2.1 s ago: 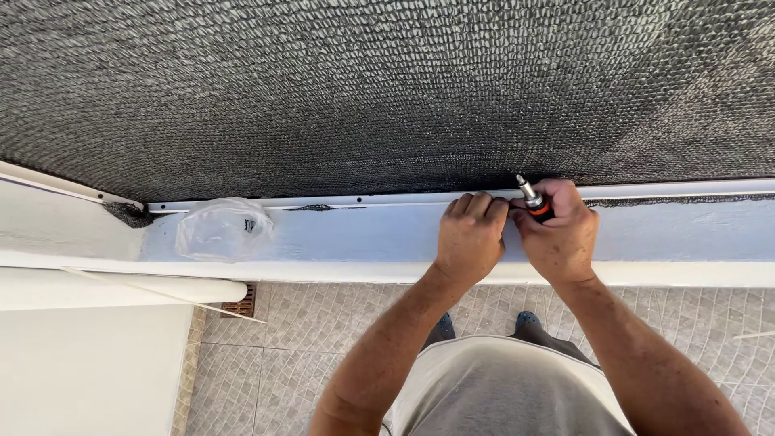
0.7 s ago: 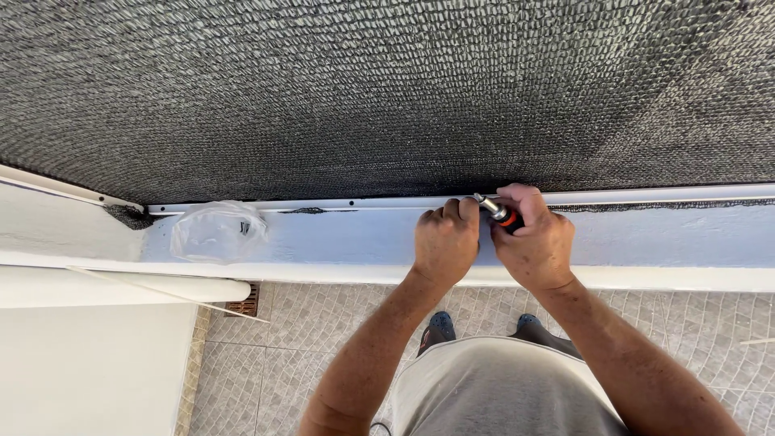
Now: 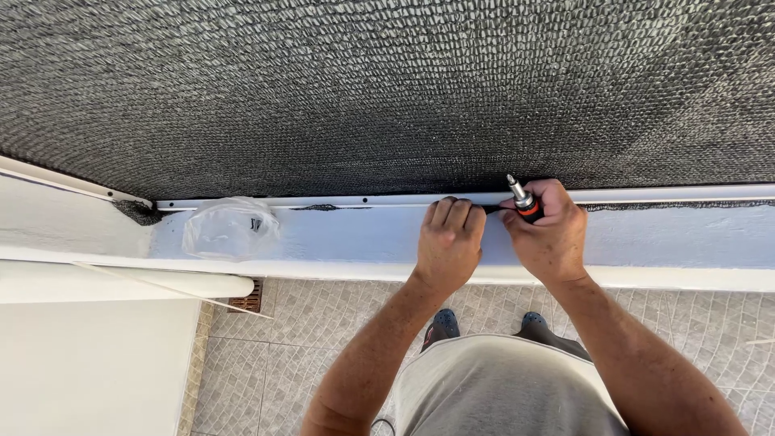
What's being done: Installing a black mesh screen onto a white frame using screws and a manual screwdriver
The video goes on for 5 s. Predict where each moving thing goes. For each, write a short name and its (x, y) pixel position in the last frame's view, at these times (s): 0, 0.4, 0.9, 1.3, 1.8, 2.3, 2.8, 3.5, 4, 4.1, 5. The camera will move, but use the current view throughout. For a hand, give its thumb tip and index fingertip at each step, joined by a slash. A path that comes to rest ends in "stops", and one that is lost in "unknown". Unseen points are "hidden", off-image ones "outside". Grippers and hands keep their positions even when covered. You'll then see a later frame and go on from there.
left hand: (471, 217)/(474, 220) (463, 213)/(467, 213) (447, 222)/(457, 220) (445, 214)/(450, 214) (438, 218)/(443, 220) (444, 211)/(436, 209) (417, 217)/(426, 211) (415, 215)/(417, 209) (398, 221)/(409, 221) (398, 221)/(408, 219) (401, 219)/(397, 220)

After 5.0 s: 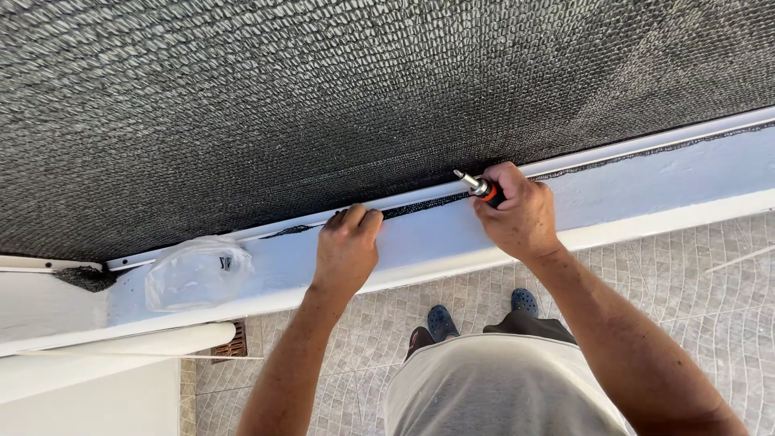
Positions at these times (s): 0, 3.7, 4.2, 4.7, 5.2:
black and orange screwdriver: (489, 191) hidden hidden hidden (555, 179)

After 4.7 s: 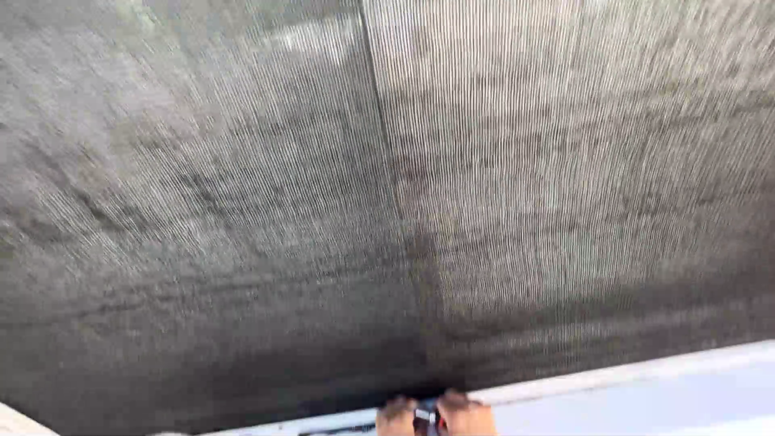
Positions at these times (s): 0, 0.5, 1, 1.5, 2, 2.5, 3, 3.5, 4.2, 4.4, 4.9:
black and orange screwdriver: hidden (446, 411) (498, 408) (477, 417) (481, 423) (483, 425) (476, 415) (471, 418) (473, 414) (471, 412) (481, 411)

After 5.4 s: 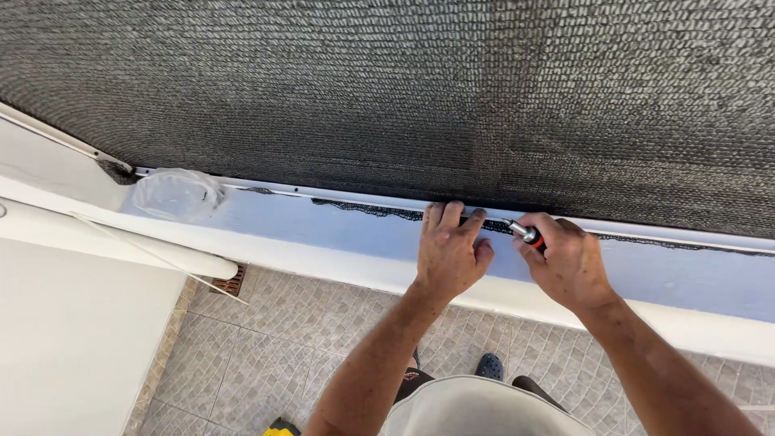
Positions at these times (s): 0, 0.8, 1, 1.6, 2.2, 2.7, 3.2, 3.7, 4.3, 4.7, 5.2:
black and orange screwdriver: (533, 237) (548, 260) (570, 337) (514, 428) (616, 323) (623, 248) (631, 250) (620, 257) (648, 263) stops
left hand: (483, 242)/(481, 214) (491, 256)/(483, 213) (495, 271)/(481, 212) (471, 285)/(480, 212) (463, 267)/(474, 212) (456, 260)/(478, 210) (460, 263)/(480, 210) (461, 261)/(481, 211) (464, 261)/(473, 214) stops
right hand: (519, 240)/(522, 226) (535, 251)/(533, 244) (546, 313)/(550, 311) (494, 416)/(504, 408) (601, 322)/(608, 305) (616, 258)/(621, 236) (621, 259)/(638, 237) (578, 263)/(606, 235) (485, 243)/(492, 220) (485, 243)/(492, 220) (484, 242)/(486, 222)

